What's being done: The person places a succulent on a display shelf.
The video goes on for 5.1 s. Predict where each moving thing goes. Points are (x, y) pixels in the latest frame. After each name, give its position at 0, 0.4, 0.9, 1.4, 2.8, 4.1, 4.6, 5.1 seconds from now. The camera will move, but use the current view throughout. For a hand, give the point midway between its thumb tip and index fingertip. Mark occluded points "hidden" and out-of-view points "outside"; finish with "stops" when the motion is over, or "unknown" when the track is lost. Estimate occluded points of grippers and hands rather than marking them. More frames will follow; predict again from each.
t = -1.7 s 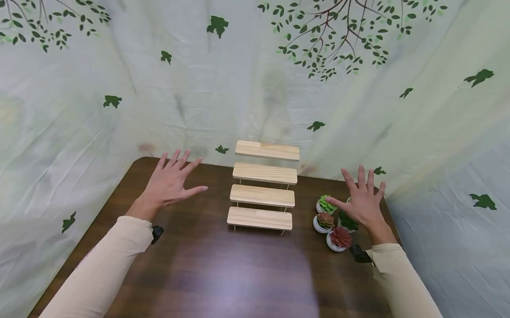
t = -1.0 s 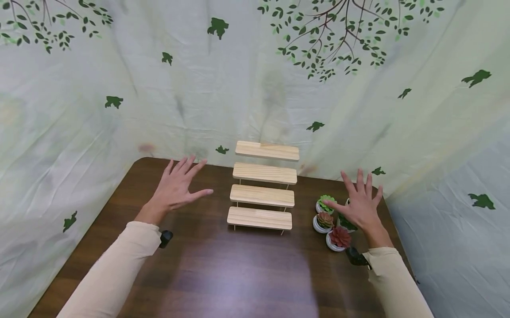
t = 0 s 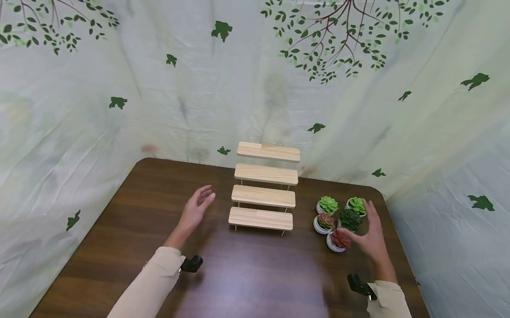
red succulent in round white pot: (339, 240) (339, 240) (339, 240) (339, 240) (337, 240) (311, 189) (291, 160) (270, 147)
left hand: (206, 190) (209, 202) (217, 214) (222, 218) stops
right hand: (345, 213) (349, 225) (346, 240) (337, 242) (327, 241) (302, 190) (282, 163) (262, 150)

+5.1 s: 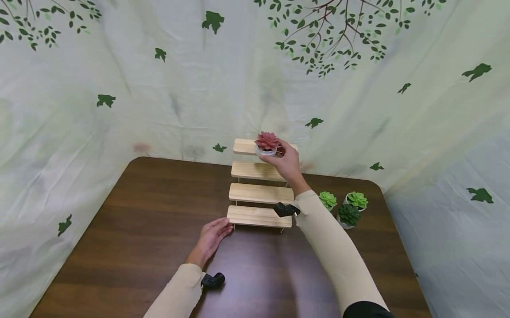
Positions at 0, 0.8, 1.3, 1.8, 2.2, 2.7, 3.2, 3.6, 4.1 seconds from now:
red succulent in round white pot: (267, 144) (244, 137) stops
right hand: (259, 147) (237, 140) (236, 140) (256, 143) (275, 152) (302, 169) (317, 191) (322, 209) (319, 219)

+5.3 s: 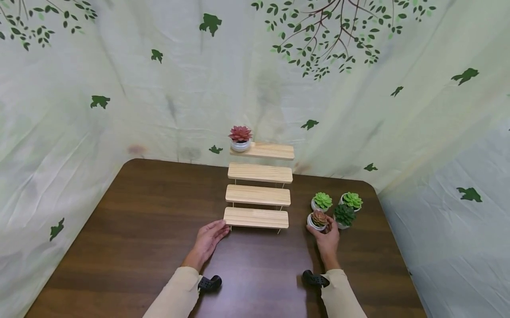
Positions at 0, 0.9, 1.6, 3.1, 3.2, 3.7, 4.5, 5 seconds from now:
brown-green succulent in round white pot: (317, 221) (315, 202) (303, 176) (265, 140) stops
right hand: (310, 221) (307, 203) (296, 177) (258, 141) (258, 142) (256, 142) (260, 142) (283, 152)

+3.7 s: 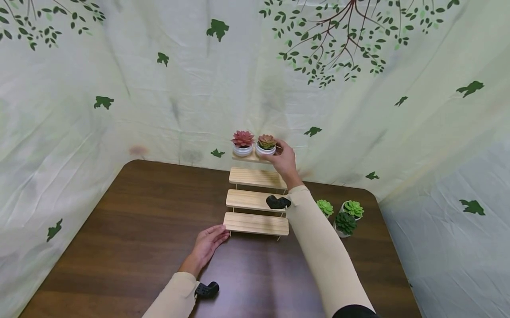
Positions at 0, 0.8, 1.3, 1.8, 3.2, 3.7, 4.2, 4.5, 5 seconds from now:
right hand: (259, 147) (263, 147) (286, 158) (316, 173) (350, 218) (339, 225) (334, 223) (331, 226) (332, 228)

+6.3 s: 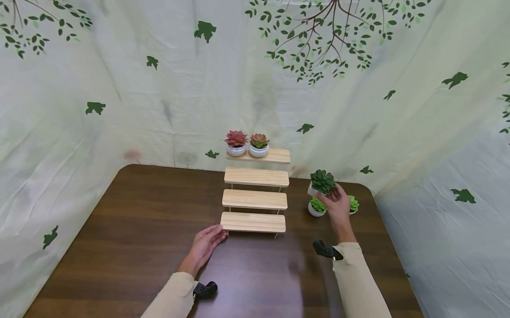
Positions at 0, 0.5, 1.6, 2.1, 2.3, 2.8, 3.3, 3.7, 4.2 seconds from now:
dark green succulent in angular white pot: (321, 184) (309, 162) (285, 144) (281, 143) stops
right hand: (314, 186) (301, 165) (279, 146) (276, 144) (278, 146) (297, 155) (312, 172) (317, 184) (317, 197)

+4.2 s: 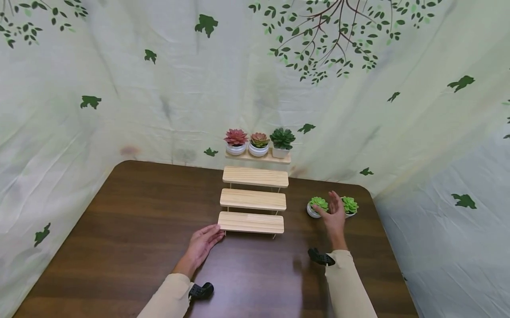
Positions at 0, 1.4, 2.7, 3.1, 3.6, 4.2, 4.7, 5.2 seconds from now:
light green succulent in round ribbed white pot: (317, 207) (315, 208) (312, 195) (303, 190) (291, 182) (272, 173) (259, 168) (246, 168)
right hand: (317, 198) (307, 208) (303, 198) (294, 191) (281, 183) (263, 174) (252, 168) (238, 169)

